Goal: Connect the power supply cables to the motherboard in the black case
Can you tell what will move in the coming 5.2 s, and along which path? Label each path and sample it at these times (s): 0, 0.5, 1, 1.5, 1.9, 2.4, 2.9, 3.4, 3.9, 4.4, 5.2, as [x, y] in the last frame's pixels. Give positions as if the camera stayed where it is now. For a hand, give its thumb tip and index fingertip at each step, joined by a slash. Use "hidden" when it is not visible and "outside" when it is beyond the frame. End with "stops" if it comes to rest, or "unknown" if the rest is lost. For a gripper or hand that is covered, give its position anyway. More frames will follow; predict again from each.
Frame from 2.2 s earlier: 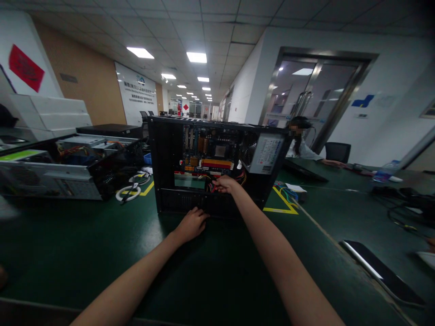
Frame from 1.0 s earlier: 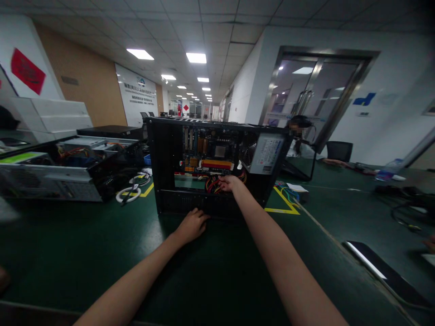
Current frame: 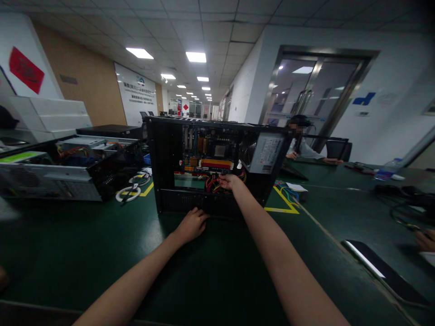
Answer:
red, yellow and black power cable bundle: [213, 184] [213, 184] [213, 183] [213, 183] [215, 183] [221, 184] [227, 186] [227, 186] [227, 186] [227, 186] [224, 184]

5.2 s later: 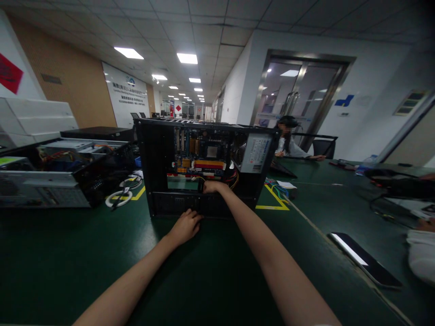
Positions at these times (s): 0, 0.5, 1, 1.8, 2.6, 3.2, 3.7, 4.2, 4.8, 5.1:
red, yellow and black power cable bundle: [217, 185] [217, 185] [217, 185] [214, 184] [207, 186] stops
right hand: [205, 196]/[204, 195] [206, 200]/[205, 202] [204, 201]/[205, 206] [203, 196]/[204, 199] [210, 180]/[212, 180] stops

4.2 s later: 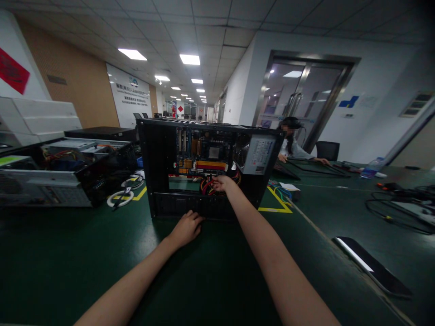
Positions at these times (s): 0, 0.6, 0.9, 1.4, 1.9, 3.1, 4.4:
red, yellow and black power cable bundle: [208, 186] [208, 185] [208, 185] [208, 186] [211, 187] [222, 188] [220, 185]
right hand: [212, 178]/[214, 179] [213, 177]/[213, 179] [213, 178]/[214, 179] [210, 179]/[212, 180] [212, 183]/[212, 186] [209, 243]/[205, 241] [206, 198]/[206, 197]

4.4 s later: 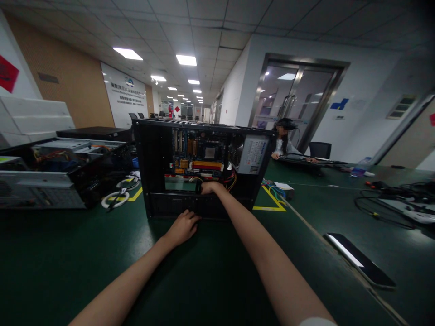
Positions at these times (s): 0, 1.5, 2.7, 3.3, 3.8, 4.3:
red, yellow and black power cable bundle: [216, 185] [210, 185] [204, 186] stops
right hand: [202, 198]/[202, 197] [201, 194]/[205, 192] [209, 180]/[209, 180] stops

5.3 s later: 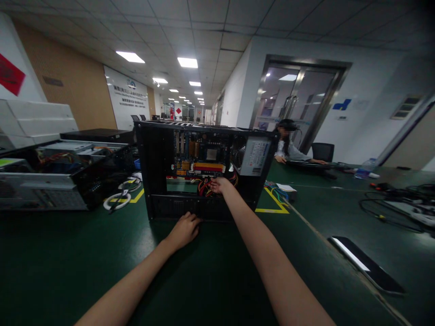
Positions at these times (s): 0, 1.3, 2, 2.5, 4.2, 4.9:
red, yellow and black power cable bundle: [206, 187] [213, 190] [221, 190] stops
right hand: [212, 180]/[212, 180] [216, 191]/[213, 189] [205, 248]/[200, 248] [211, 218]/[205, 216] [205, 206]/[205, 208] [205, 208]/[204, 210]

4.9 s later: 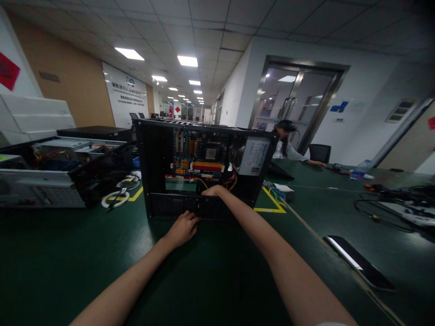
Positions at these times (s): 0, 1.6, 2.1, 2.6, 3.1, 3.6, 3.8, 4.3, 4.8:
red, yellow and black power cable bundle: [218, 187] [205, 187] stops
right hand: [203, 207]/[202, 209] [211, 180]/[208, 180] [213, 180]/[212, 177] unknown

